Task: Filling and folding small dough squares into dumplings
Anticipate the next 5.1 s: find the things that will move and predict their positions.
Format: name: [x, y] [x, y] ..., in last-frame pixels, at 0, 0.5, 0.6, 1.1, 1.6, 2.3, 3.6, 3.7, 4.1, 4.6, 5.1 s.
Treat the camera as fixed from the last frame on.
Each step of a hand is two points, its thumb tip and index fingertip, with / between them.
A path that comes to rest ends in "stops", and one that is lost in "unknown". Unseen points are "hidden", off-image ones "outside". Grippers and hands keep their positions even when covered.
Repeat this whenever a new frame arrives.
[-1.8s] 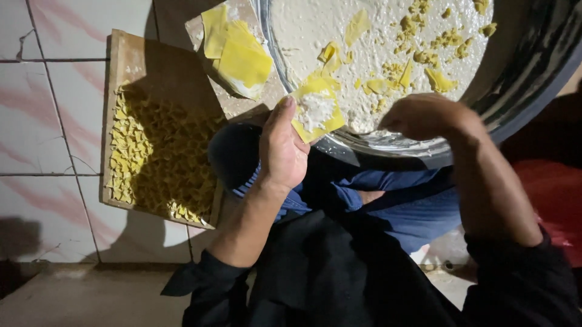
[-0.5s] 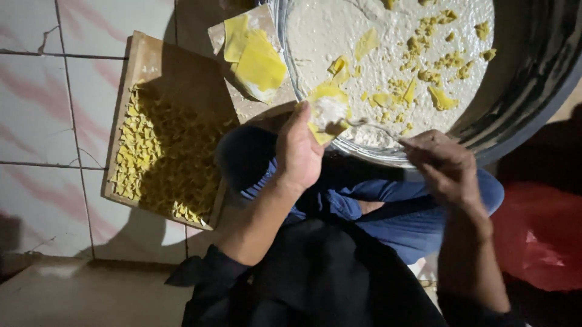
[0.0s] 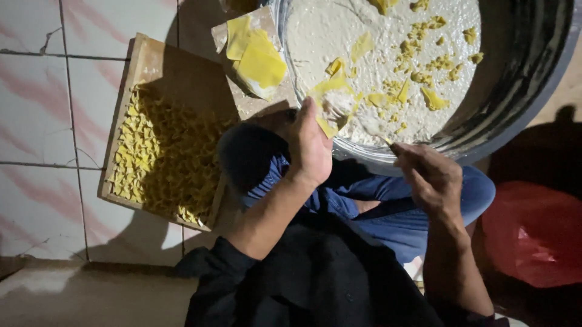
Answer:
metal fork: [385, 138] [391, 146] [393, 144] [415, 136] [430, 140] [426, 149] [369, 129] [381, 122] [393, 113] [380, 119] [378, 116]
yellow dough square: [335, 106] [335, 116] [340, 118] [346, 126] [371, 147] [388, 156] [337, 150] [303, 145] [177, 100] hidden hidden
left hand: [316, 100]/[301, 95] [307, 106]/[318, 93] [312, 107]/[329, 97] [319, 106]/[331, 107] [361, 167]/[370, 126] [372, 160]/[375, 154] [330, 157]/[340, 153] [301, 141]/[305, 139] [177, 103]/[177, 102] [234, 136]/[199, 109] [208, 80]/[209, 73]
right hand: [394, 158]/[391, 147] [418, 164]/[408, 156] [417, 163]/[411, 154] [396, 157]/[409, 149] [386, 157]/[399, 150] [392, 162]/[401, 157] [353, 154]/[373, 127] [360, 146]/[382, 126] [387, 131]/[390, 122] [375, 139]/[384, 124] [371, 140]/[384, 120]

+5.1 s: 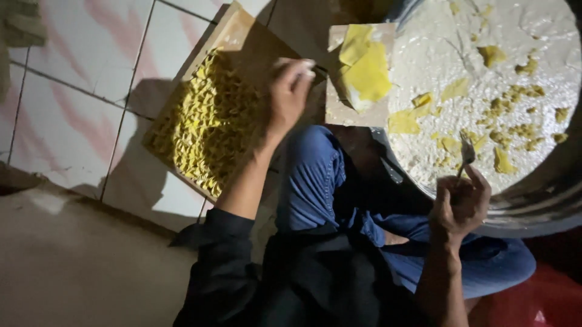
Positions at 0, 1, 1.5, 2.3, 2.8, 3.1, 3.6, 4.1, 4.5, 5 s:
metal fork: [465, 162] [480, 167] [477, 196] [469, 196] [459, 179] [482, 189] [489, 202] [491, 197] [482, 201] [491, 204]
yellow dough square: [368, 73] [390, 105] [409, 138] [407, 139] [449, 147] [454, 146] [439, 150] [440, 170] [439, 160] [431, 152]
left hand: [308, 71]/[312, 65] [397, 96]/[392, 82] [415, 124]/[413, 118] [408, 127]/[411, 122] [436, 129]/[449, 129] [450, 138]/[462, 141] [434, 136]/[445, 135] [445, 156]/[448, 155] [437, 149]/[444, 149] [431, 138]/[439, 135]
right hand: [448, 182]/[468, 168] [494, 195]/[489, 179] [502, 207]/[483, 201] [484, 207]/[472, 196] [452, 207]/[466, 195] [487, 218]/[486, 205] [503, 228]/[500, 219] [513, 217]/[511, 215] [500, 225]/[494, 213] [517, 228]/[504, 220]

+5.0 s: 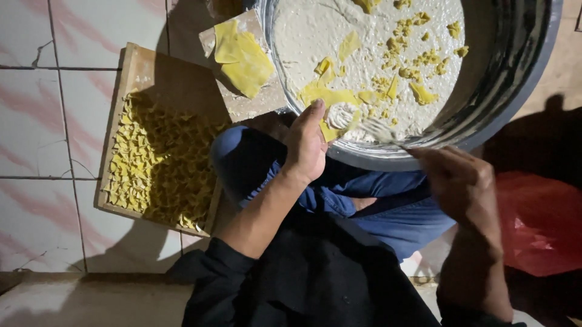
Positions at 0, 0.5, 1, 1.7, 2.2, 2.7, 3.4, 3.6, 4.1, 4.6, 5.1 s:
metal fork: [395, 142] [403, 140] [416, 126] [426, 124] [410, 156] [434, 155] [424, 152] [414, 158] [404, 143] [421, 118] [399, 114]
yellow dough square: [337, 114] [349, 127] [345, 134] [337, 131] [351, 137] [361, 146] [370, 151] [367, 151] [360, 151] [355, 141] [350, 141]
left hand: [321, 103]/[335, 97] [341, 115]/[354, 112] [337, 117]/[347, 117] [323, 110]/[332, 125] [337, 117]/[343, 123] [344, 172]/[351, 128] [359, 158]/[361, 148] [361, 156]/[361, 149] [349, 148]/[358, 146] [345, 147]/[344, 133] [342, 145]/[352, 129]
right hand: [422, 155]/[410, 152] [446, 146]/[429, 153] [450, 132]/[441, 138] [456, 139]/[459, 140] [367, 158]/[379, 149] [374, 162]/[388, 153] [373, 158]/[387, 152] [372, 157]/[390, 144] [364, 158]/[387, 124] [385, 140]/[386, 123] [369, 141]/[370, 133]

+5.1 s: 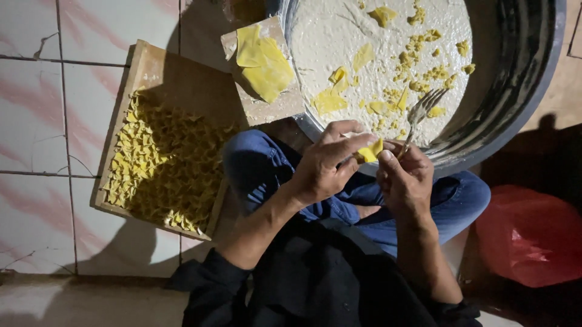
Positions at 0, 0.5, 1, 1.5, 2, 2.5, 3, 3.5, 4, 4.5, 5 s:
metal fork: [414, 125] [392, 117] [384, 126] [387, 132] [384, 122] [376, 120] [378, 108] [406, 141] [401, 149] [392, 141] [387, 138]
yellow dough square: [369, 150] [296, 130] [145, 89] [136, 99] hidden hidden hidden hidden hidden hidden hidden
yellow dough square: [269, 74] [269, 74] [269, 74] [269, 74] [269, 74] [268, 68] [245, 63] [285, 98] [308, 105] [329, 117] [321, 124]
left hand: [360, 153]/[373, 138] [294, 139]/[294, 132] [145, 92]/[144, 105] [147, 108]/[150, 113] [263, 77]/[255, 58] [272, 87]/[269, 91] [221, 57]/[228, 52] [280, 87]/[262, 114] [295, 97]/[298, 98] [320, 107]/[326, 110] [312, 113]/[318, 117]
right hand: [383, 151]/[384, 143] [370, 141]/[366, 142] [366, 136]/[367, 134] [367, 147]/[366, 140] [364, 143]/[363, 139] [360, 145]/[362, 136] [375, 136]/[371, 120] [428, 140]/[411, 144] [430, 150]/[411, 154] [415, 141]/[402, 141] [409, 135]/[398, 139]

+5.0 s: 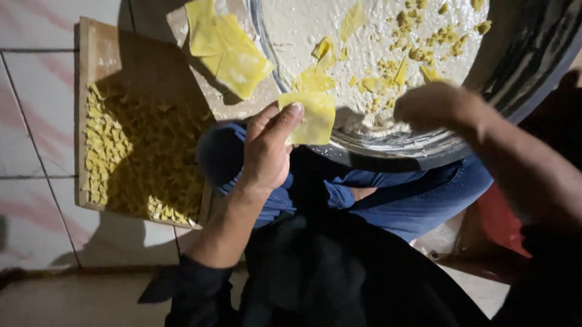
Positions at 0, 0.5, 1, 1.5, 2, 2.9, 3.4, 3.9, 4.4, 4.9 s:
metal fork: [389, 118] [385, 131] [379, 131] [373, 131] [392, 133] [377, 125] [375, 117] [379, 111] [373, 127] hidden
yellow dough square: [307, 118] [315, 118] [314, 120] [310, 117] [305, 114] [310, 115] [309, 114] [311, 117] [314, 119] [319, 119]
left hand: [295, 108]/[304, 111] [299, 109]/[306, 113] [302, 110]/[308, 112] [298, 105]/[305, 110] [291, 106]/[299, 101] [300, 102]/[306, 115] [299, 102]/[306, 115] [298, 104]/[306, 111] [309, 101]/[315, 114] [312, 102]/[317, 116]
right hand: [414, 114]/[402, 118] [403, 135]/[405, 134] [392, 136]/[386, 132] [393, 125]/[379, 124] [416, 130]/[394, 134] [396, 123]/[382, 129] [377, 132]/[372, 134] [405, 109]/[406, 119] [414, 125]/[392, 129] [378, 130]/[372, 133]

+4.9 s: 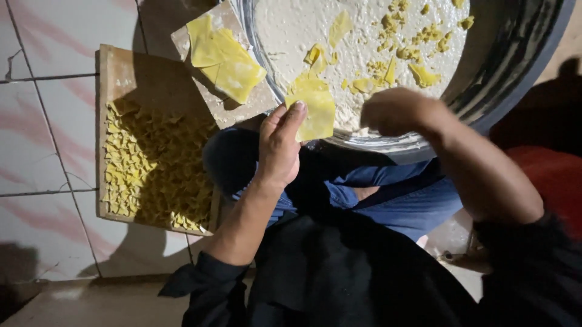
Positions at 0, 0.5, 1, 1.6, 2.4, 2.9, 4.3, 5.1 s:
metal fork: hidden hidden hidden [371, 108] [337, 117] [366, 119] [399, 114] [388, 132]
yellow dough square: [310, 114] [301, 110] [296, 108] [294, 108] [305, 107] [297, 111] [302, 114] [314, 116]
left hand: [300, 99]/[307, 111] [289, 97]/[298, 105] [282, 95]/[288, 103] [279, 97]/[285, 102] [291, 95]/[297, 98] [286, 100]/[292, 105] [291, 101]/[305, 109] [305, 107]/[311, 100]
right hand: [373, 126]/[368, 130] [371, 97]/[358, 100] [370, 125]/[362, 124] [397, 114]/[399, 117] [360, 117]/[361, 121] [386, 127]/[386, 124] [435, 117]/[412, 111] [413, 128]/[401, 129]

